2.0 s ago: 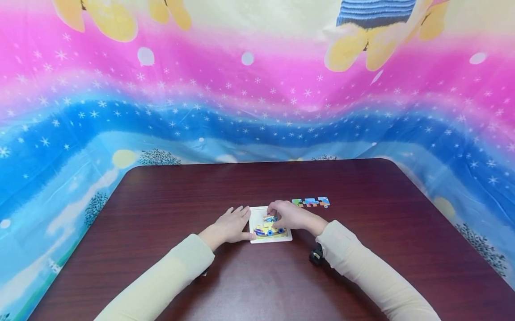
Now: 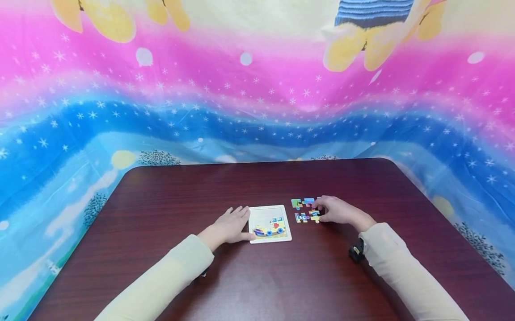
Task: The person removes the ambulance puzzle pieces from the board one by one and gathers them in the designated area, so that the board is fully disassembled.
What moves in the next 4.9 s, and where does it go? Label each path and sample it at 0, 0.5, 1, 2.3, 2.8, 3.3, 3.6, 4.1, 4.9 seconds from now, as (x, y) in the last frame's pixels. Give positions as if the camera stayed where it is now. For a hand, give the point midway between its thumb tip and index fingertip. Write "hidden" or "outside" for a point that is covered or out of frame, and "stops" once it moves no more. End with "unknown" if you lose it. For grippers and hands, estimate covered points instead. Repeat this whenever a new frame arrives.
ambulance puzzle piece with windows and red mark: (277, 223) (277, 223) (277, 223) (277, 223) (277, 222) (277, 222) (277, 221) (277, 220) (305, 205)
right hand: (318, 215) (318, 215) (314, 208) (281, 221) (281, 225) (281, 225) (281, 225) (281, 223) (310, 208)

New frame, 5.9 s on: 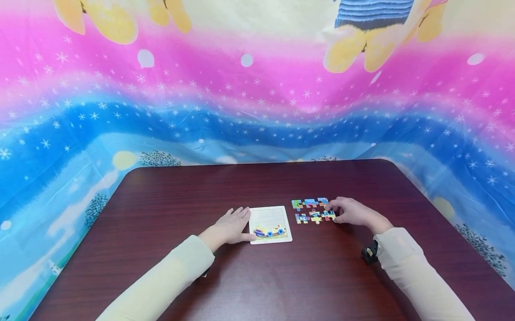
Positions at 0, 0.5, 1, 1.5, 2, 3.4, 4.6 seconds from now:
right hand: (333, 216) (333, 216) (333, 216) (324, 211) (305, 211) (263, 236) (263, 235)

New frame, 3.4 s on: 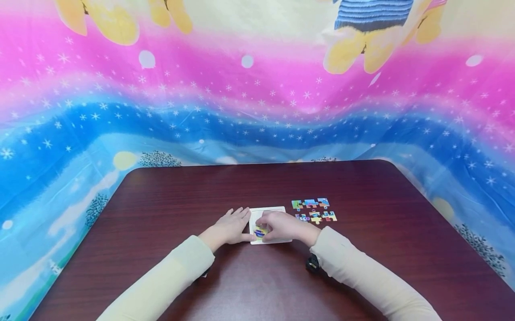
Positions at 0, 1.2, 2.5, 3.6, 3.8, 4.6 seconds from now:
yellow corner puzzle piece with blue bumper: (260, 234) (260, 232) (269, 223) (306, 233) stops
right hand: (263, 236) (263, 235) (272, 224) (310, 233) stops

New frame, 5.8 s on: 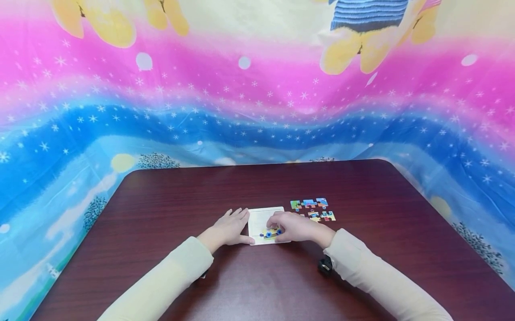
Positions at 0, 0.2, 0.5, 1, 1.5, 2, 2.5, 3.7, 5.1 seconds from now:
yellow edge puzzle piece with blue wheel: (269, 235) (269, 235) (269, 235) (268, 234) (268, 233) (269, 230) (285, 224) (320, 232) (320, 236)
right hand: (274, 237) (273, 237) (273, 237) (273, 237) (273, 236) (274, 233) (289, 227) (324, 233) (306, 226)

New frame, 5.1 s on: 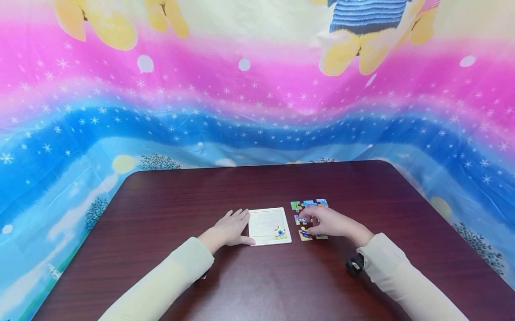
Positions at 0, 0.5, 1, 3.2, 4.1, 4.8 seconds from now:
yellow corner puzzle piece with blue wheel: (280, 233) (280, 233) (280, 233) (280, 231) (280, 231) (300, 221)
right hand: (306, 227) (290, 230) (282, 236) (284, 233) (285, 234) (304, 222)

